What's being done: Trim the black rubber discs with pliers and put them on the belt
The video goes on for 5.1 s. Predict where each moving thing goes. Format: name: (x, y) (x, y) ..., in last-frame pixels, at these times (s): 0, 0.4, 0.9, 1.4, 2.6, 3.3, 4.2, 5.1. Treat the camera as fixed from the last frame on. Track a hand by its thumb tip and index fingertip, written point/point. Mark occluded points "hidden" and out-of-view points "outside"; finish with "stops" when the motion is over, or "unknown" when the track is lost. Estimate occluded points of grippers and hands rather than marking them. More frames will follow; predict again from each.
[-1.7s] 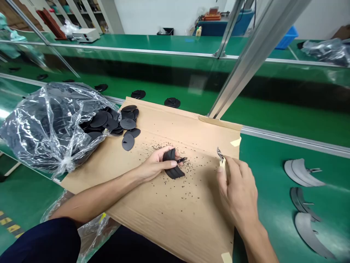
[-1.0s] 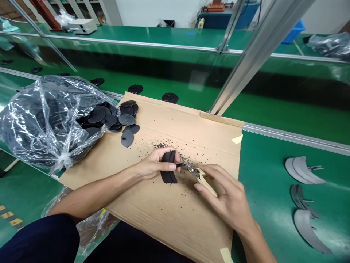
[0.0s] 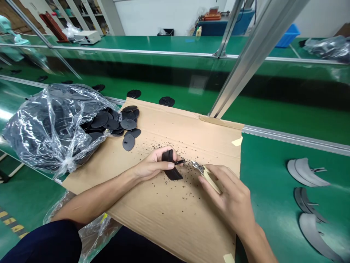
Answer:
cream-handled cutting pliers: (205, 174) (198, 174) (198, 178) (193, 181) (209, 166) (214, 164) stops
curved black rubber piece with stem: (171, 165) (168, 163) (173, 167) (171, 182) (170, 161) (205, 172) (201, 180) (189, 183)
black oval rubber disc: (129, 142) (129, 142) (129, 142) (129, 142) (129, 142) (129, 142) (170, 153) (182, 178)
left hand: (176, 165)/(173, 158) (171, 153)/(170, 152) (173, 155)/(174, 156) (181, 162)/(179, 176) (170, 145)/(170, 150) (147, 151)/(153, 148) (161, 145)/(170, 146) (186, 183)/(195, 166)
right hand: (202, 176)/(202, 166) (196, 175)/(196, 166) (195, 179)/(198, 167) (190, 182)/(195, 173) (205, 166)/(211, 161) (201, 174)/(198, 164) (202, 175)/(195, 161) (190, 182)/(186, 182)

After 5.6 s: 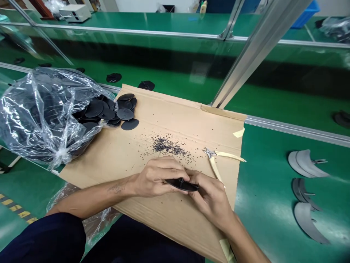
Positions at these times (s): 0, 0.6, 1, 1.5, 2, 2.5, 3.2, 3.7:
curved black rubber piece with stem: (184, 186) (183, 186) (176, 194) (175, 198) (170, 204) (166, 203) (175, 185) (183, 185)
black oval rubber disc: (180, 183) (180, 183) (181, 191) (181, 195) (176, 200) (174, 200) (179, 184) (189, 187)
left hand: (189, 189)/(190, 182) (182, 195)/(195, 181) (184, 185)/(190, 184) (183, 192)/(191, 191) (182, 198)/(186, 197) (182, 199)/(182, 197) (174, 161)/(188, 176) (188, 178)/(193, 180)
right hand: (189, 181)/(189, 190) (187, 183)/(185, 189) (188, 187)/(188, 180) (189, 189)/(186, 187) (185, 196)/(182, 195) (183, 199)/(184, 200) (195, 188)/(193, 190) (194, 184)/(192, 186)

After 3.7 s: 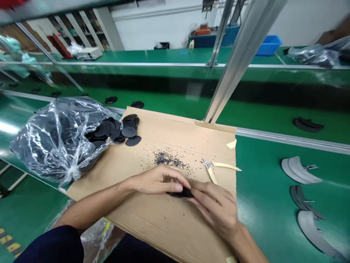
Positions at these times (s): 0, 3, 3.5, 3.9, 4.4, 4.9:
curved black rubber piece with stem: (181, 194) outside (174, 185) (166, 191) (177, 195) (178, 194)
black oval rubber disc: (184, 191) outside (182, 164) (178, 179) (185, 175) (187, 175)
left hand: (184, 186)/(190, 190) (157, 172)/(160, 168) (175, 167)/(186, 160) (173, 185)/(180, 176) (174, 192)/(185, 181) (174, 189)/(186, 180)
right hand: (191, 193)/(190, 195) (349, 178)/outside (183, 193)/(177, 184) (179, 189)/(179, 175) (191, 178)/(187, 174) (192, 180)/(186, 177)

